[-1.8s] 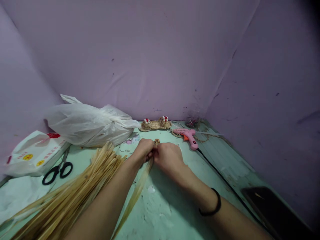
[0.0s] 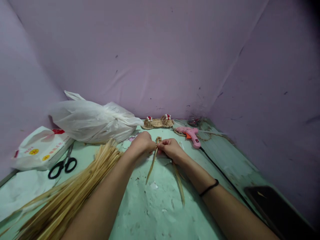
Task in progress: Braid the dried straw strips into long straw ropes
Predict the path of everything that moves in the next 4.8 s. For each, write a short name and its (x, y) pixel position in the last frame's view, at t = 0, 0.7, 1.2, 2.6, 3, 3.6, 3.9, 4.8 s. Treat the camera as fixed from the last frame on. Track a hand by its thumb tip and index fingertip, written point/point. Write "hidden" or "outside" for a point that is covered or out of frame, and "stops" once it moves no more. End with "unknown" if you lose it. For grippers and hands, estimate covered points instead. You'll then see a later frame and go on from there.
left hand: (154, 150)/(152, 151) (152, 140)/(153, 142) (158, 147)/(160, 149) (159, 148)/(156, 149) (158, 150)/(156, 149) (157, 150)/(154, 147) (158, 148)/(154, 147) (153, 148)/(151, 149)
right hand: (158, 146)/(158, 151) (160, 147)/(160, 148) (160, 147)/(158, 147) (160, 148)/(158, 150) (162, 148)/(164, 152) (157, 154)/(158, 156) (162, 144)/(161, 145) (158, 147)/(158, 149)

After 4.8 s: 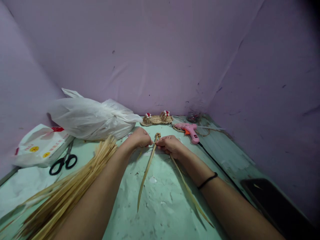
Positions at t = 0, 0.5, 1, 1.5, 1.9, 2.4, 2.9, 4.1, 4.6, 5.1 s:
straw braid with loose strip ends: (155, 143) (160, 143) (158, 143) (157, 143) (155, 145) (155, 146) (159, 136) (157, 145) (157, 145) (155, 147)
left hand: (151, 144)/(150, 145) (160, 144)/(158, 145) (157, 147)/(156, 148) unknown
right hand: (156, 143)/(157, 144) (160, 145)/(159, 144) (159, 148)/(158, 149) (158, 150)/(160, 149) (159, 143)/(159, 146) (155, 146)/(156, 148) (160, 147)/(162, 146) (159, 151)/(161, 149) (161, 140)/(160, 143) (158, 149)/(158, 151)

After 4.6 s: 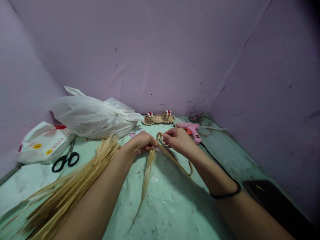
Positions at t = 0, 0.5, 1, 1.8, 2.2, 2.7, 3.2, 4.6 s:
left hand: (157, 145)/(156, 146) (155, 150)/(154, 152) (160, 154)/(158, 158) (157, 150)/(158, 152) (158, 150)/(158, 151) (158, 151)/(158, 151) (157, 151)/(158, 151) (159, 148)/(154, 147)
right hand: (163, 139)/(162, 142) (159, 148)/(159, 150) (161, 149)/(160, 148) (161, 149)/(160, 150) (163, 150)/(162, 151) stops

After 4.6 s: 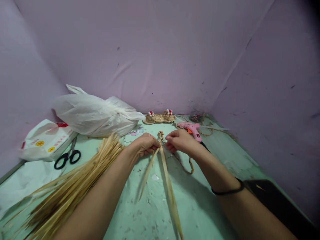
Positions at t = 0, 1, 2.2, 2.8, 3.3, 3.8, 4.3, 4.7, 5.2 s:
left hand: (161, 146)/(155, 146) (149, 146)/(150, 148) (145, 140)/(145, 142) (154, 147)/(153, 147) (158, 148)/(155, 149) (159, 147)/(154, 149) (160, 148)/(153, 150) (161, 149)/(155, 149) (161, 148)/(157, 146)

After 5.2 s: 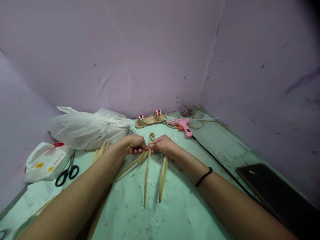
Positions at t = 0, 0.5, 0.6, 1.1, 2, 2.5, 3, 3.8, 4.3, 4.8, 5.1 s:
straw braid with loose strip ends: (150, 148) (151, 147) (151, 148) (151, 146) (149, 147) (152, 148) (148, 147) (148, 151) (149, 147) (149, 144) (149, 141)
left hand: (151, 151)/(146, 150) (152, 151)/(150, 152) (151, 150)/(149, 152) (153, 150)/(153, 149) (150, 152)/(151, 151) (151, 152)/(147, 153) (148, 151)/(144, 152) (148, 154)/(148, 153) (148, 154)/(147, 156) (159, 163)/(163, 159) (153, 157)/(153, 157)
right hand: (151, 148)/(151, 150) (154, 149)/(151, 149) (155, 149)/(151, 149) (154, 149)/(149, 148) (151, 151)/(153, 154) (156, 151)/(156, 152) (149, 158)/(150, 158) (150, 153)/(151, 155) (151, 152)/(151, 154) (150, 152)/(150, 152) (151, 152)/(151, 152)

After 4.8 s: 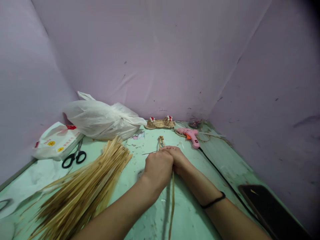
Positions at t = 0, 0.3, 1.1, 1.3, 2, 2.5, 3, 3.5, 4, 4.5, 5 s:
straw braid with loose strip ends: (161, 145) (161, 142) (162, 151) (162, 151) (161, 149) (159, 149) (159, 151) (159, 152) (163, 145) (160, 152) (161, 152)
left hand: (169, 164)/(173, 162) (165, 158)/(165, 158) unknown
right hand: (161, 152)/(161, 152) (161, 153)/(162, 153) (163, 152)/(164, 154) (163, 152)/(162, 152) (164, 154)/(161, 154) (160, 161)/(159, 162) (164, 146)/(163, 150) (161, 154)/(162, 156) (162, 156)/(162, 155) (163, 157)/(161, 156) (163, 157)/(164, 158)

